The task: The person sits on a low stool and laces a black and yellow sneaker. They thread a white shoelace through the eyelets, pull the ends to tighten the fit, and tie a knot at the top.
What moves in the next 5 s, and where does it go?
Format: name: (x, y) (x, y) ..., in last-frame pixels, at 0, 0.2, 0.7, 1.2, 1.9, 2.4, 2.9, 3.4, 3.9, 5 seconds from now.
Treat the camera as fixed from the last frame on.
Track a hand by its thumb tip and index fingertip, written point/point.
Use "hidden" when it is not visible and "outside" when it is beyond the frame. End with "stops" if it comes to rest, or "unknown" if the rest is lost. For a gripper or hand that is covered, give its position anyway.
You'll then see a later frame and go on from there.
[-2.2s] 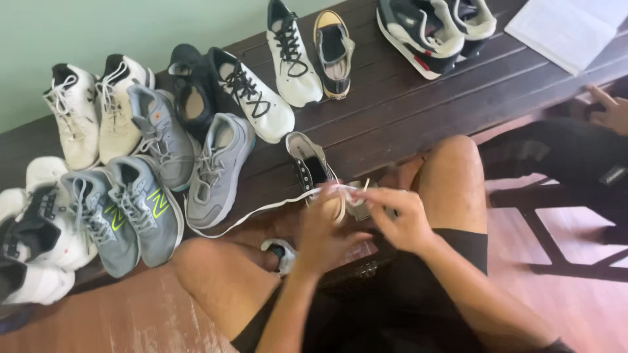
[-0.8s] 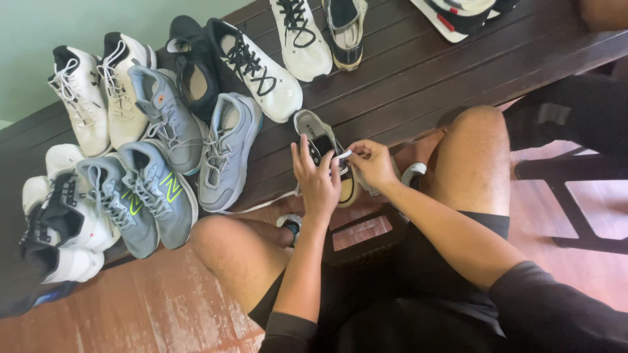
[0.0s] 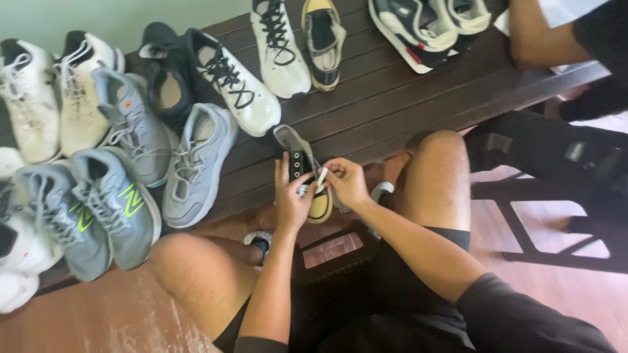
white shoelace: (317, 181) (314, 182) (311, 183) (289, 188) (305, 185) (304, 187) (301, 189) (317, 175) (308, 187) (315, 193)
left hand: (316, 185)/(312, 175) (315, 185)/(312, 177) (306, 179)/(305, 176) (118, 242)/(97, 245) (293, 191)/(288, 187) (288, 191)/(285, 186) (277, 192)/(277, 196) (293, 194)/(290, 185) (274, 188)/(273, 185) (248, 208)/(253, 200)
right hand: (322, 172)/(322, 167) (320, 176)/(320, 170) (324, 182)/(313, 171) (325, 182)/(310, 173) (327, 188)/(311, 173) (326, 188)/(310, 172) (325, 191)/(309, 173) (407, 127)/(437, 115) (311, 207)/(308, 161) (366, 207)/(366, 221)

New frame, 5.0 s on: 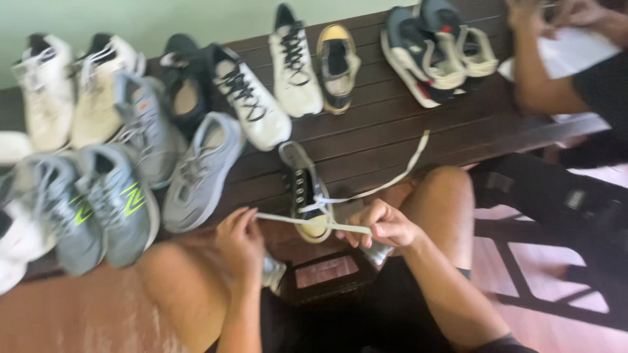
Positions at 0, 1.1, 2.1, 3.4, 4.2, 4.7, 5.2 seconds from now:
white shoelace: (319, 209) (307, 214) (320, 196) (318, 203) (313, 204) (314, 206) (317, 219)
left hand: (250, 217)/(256, 210) (297, 203)/(294, 203) (292, 204)/(294, 185) (306, 210)/(303, 184) (333, 230)/(318, 221) (325, 223)/(322, 213) (296, 200)/(298, 197)
right hand: (369, 228)/(367, 242) (308, 204)/(300, 204) (427, 148)/(426, 152) (336, 203)/(335, 208) (321, 213)/(323, 208) (324, 207)/(325, 209) (327, 212)/(325, 221)

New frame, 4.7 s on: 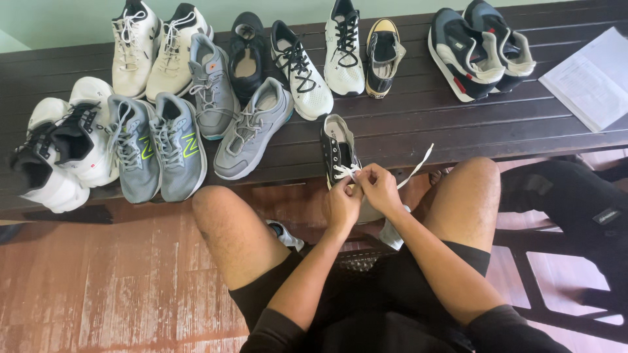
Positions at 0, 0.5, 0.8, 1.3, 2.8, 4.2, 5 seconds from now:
white shoelace: (348, 174) (353, 178) (351, 171) (400, 150) (417, 158) (358, 155) (344, 171)
left hand: (357, 187)/(354, 181) (336, 161)/(338, 159) (289, 144)/(293, 137) (379, 123)/(372, 140) (413, 141)/(418, 122) (369, 160)/(374, 153) (316, 165)/(315, 162)
right hand: (357, 176)/(357, 178) (364, 170)/(361, 178) (407, 150)/(400, 134) (430, 139)/(401, 119) (420, 156)/(407, 148) (401, 145)/(395, 140) (369, 165)/(363, 156)

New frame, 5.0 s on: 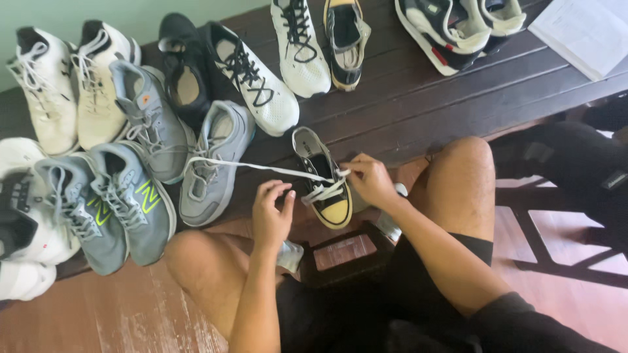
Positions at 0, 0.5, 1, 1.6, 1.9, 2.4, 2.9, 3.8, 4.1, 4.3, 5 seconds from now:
white shoelace: (324, 186) (321, 186) (332, 190) (328, 191) (326, 187) (320, 186) (328, 177) (339, 178) (379, 197) (330, 190) (328, 183)
left hand: (291, 191)/(289, 187) (281, 186)/(276, 173) (330, 202)/(331, 193) (333, 206)/(327, 203) (279, 211)/(281, 202) (255, 216)/(263, 216) (322, 174)/(323, 166) (297, 166)/(297, 164) (305, 267)/(303, 252) (305, 184)/(295, 159) (324, 192)/(322, 187)
right hand: (350, 174)/(341, 166) (341, 176)/(333, 163) (341, 201)/(335, 198) (353, 174)/(352, 170) (359, 164)/(354, 157) (346, 172)/(344, 166) (338, 169)/(337, 163) (344, 182)/(326, 166) (337, 175)/(332, 171) (342, 180)/(339, 178) (340, 178)/(337, 166)

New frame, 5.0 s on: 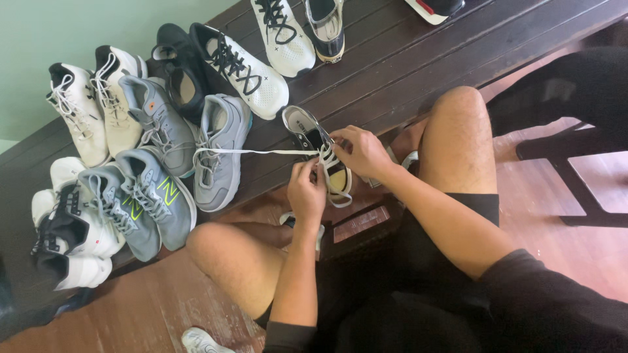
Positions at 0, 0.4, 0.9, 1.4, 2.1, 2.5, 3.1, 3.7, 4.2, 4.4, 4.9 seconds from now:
white shoelace: (324, 157) (328, 152) (323, 157) (325, 159) (320, 166) (318, 160) (311, 161) (314, 161) (330, 155) (325, 161) (321, 160)
left hand: (321, 166)/(319, 161) (316, 160)/(304, 135) (311, 167)/(307, 167) (156, 236)/(160, 231) (220, 209)/(227, 199) (300, 160)/(301, 154) (297, 160)/(296, 155) (309, 160)/(304, 143) (313, 152)/(311, 139) (313, 152)/(308, 145) (304, 162)/(305, 151)
right hand: (335, 150)/(331, 139) (355, 108)/(352, 114) (367, 106)/(369, 96) (339, 137)/(335, 127) (342, 152)/(333, 152) (321, 142)/(312, 133) (311, 154)/(303, 149) (327, 150)/(319, 147) (361, 107)/(359, 105) (326, 144)/(322, 137) (321, 146)/(324, 144)

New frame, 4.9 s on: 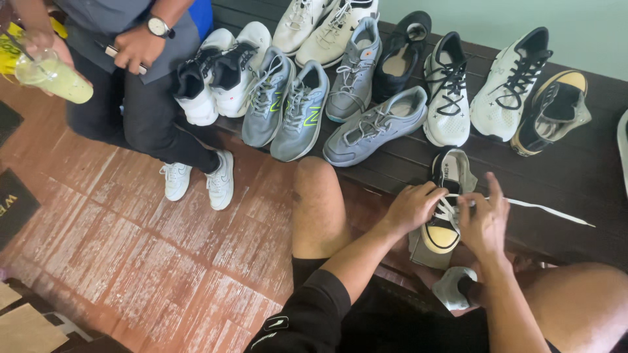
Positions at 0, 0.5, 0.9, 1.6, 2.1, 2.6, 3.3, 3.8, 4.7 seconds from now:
black and yellow canvas sneaker: (447, 200) (450, 200) (461, 196) (462, 199) (464, 199) (464, 197) (468, 199) (477, 195) (489, 207)
white shoelace: (449, 209) (453, 210) (458, 206) (467, 207) (460, 207) (455, 207) (459, 208) (468, 210) (465, 212)
left hand: (434, 197)/(446, 190) (437, 198)/(446, 195) (437, 201)/(459, 189) (442, 203)/(449, 205) (447, 197)/(441, 192) (434, 198)/(436, 196) (444, 193)/(456, 192) (463, 209)/(465, 194) (445, 197)/(448, 191)
right hand: (464, 200)/(465, 200) (594, 263)/outside outside (539, 223)/(546, 218) (468, 216)/(470, 202) (469, 210)/(466, 206) (472, 209)/(462, 209) (470, 223)/(463, 217) (527, 227)/(520, 219)

